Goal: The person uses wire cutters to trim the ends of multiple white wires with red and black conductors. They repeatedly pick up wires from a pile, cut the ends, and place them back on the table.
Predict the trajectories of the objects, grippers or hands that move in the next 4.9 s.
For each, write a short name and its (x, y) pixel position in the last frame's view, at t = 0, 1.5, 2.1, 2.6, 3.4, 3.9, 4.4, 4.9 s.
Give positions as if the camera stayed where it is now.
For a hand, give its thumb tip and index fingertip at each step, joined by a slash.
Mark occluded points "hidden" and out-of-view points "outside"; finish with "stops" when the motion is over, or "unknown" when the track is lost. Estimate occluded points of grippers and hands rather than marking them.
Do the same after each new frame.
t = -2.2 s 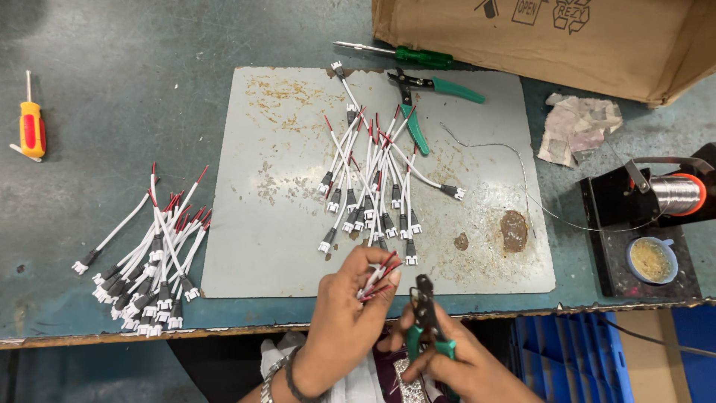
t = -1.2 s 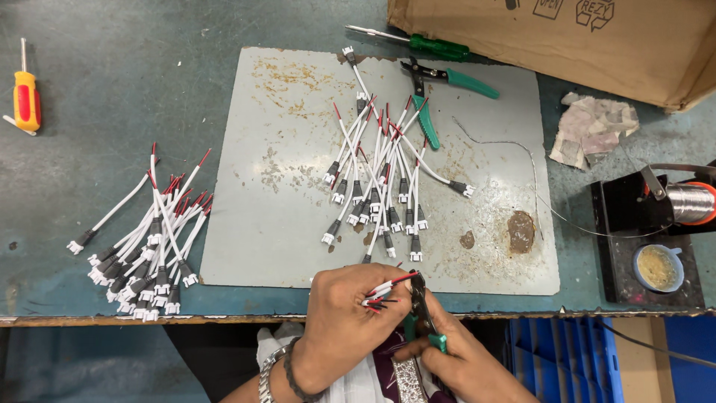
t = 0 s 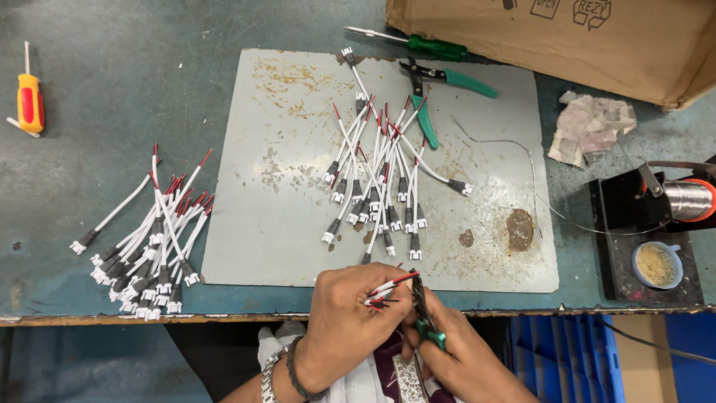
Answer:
green-handled wire cutters: (423, 317) (399, 291) (401, 295) (404, 300) (411, 304) (413, 302) (405, 309) (402, 313)
bunch of white connector wires: (378, 296) (331, 279) (342, 280) (348, 292) (353, 287) (355, 285) (343, 291) (333, 297)
left hand: (405, 294)/(406, 278) (362, 266)/(361, 270) (372, 266)/(372, 260) (376, 275)/(375, 264) (376, 281)/(376, 273) (379, 279)/(377, 276) (376, 281)/(379, 278) (370, 279)/(377, 277)
right hand: (426, 346)/(397, 283) (412, 332)/(387, 272) (412, 336)/(391, 270) (414, 339)/(389, 272) (418, 339)/(394, 299) (420, 335)/(406, 305) (417, 339)/(388, 301) (412, 358)/(379, 323)

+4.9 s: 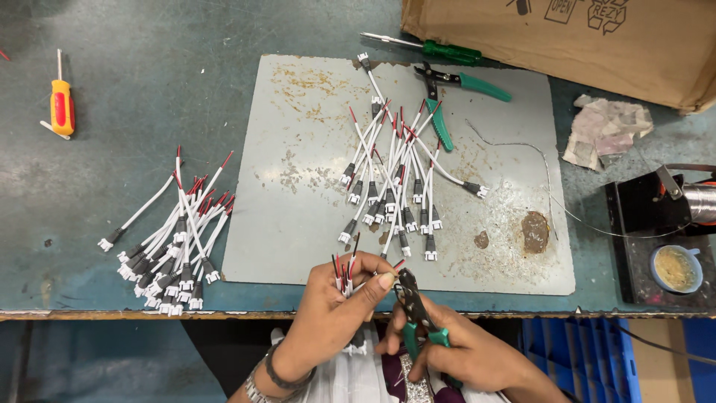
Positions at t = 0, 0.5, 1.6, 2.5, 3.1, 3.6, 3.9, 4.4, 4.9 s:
green-handled wire cutters: (416, 315) (426, 315) (429, 310) (430, 279) (455, 284) (455, 287) (456, 284) (449, 291) (422, 268)
bunch of white connector wires: (349, 297) (352, 298) (349, 285) (278, 281) (128, 162) (142, 165) (60, 167) (256, 222) (305, 226)
left hand: (386, 279)/(392, 278) (385, 275)/(387, 268) (355, 243)/(375, 254) (270, 228)/(305, 237) (131, 129)/(148, 154) (152, 143)/(150, 168) (61, 113)/(85, 121) (264, 185)/(289, 203) (321, 203)/(321, 195)
right hand: (426, 359)/(393, 324) (433, 362)/(400, 322) (425, 339)/(405, 315) (434, 271)/(408, 281) (451, 319)/(427, 287) (457, 322)/(429, 288) (459, 322)/(431, 288) (448, 324)/(424, 290) (427, 253)/(400, 270)

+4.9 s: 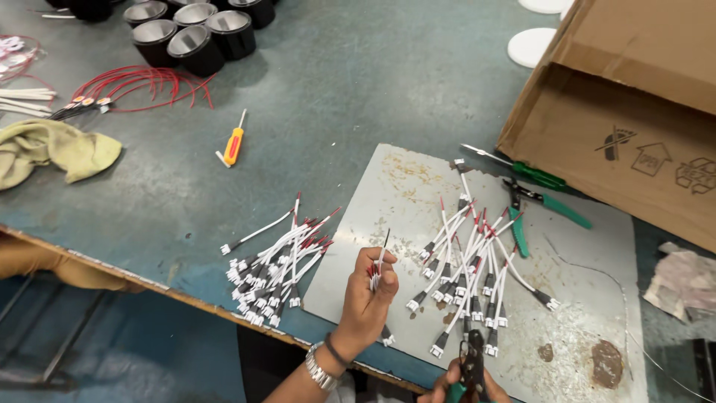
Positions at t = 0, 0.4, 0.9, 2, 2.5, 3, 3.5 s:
green-handled wire cutters: (472, 369) (534, 315) (516, 309) (515, 301) (502, 367) (532, 395) outside
bunch of white connector wires: (377, 289) (429, 378) outside (425, 352) (422, 350) (416, 361) (416, 361)
left hand: (398, 272)/(397, 266) (466, 389)/(465, 389) outside (444, 323)/(461, 353) (455, 341)/(459, 348) (460, 359)/(462, 359) (455, 361)/(453, 364)
right hand: (480, 355)/(449, 363) (491, 333)/(506, 311) (471, 332)/(490, 313) (476, 323)/(492, 302) (477, 388)/(477, 357) outside/(505, 377) outside/(513, 399)

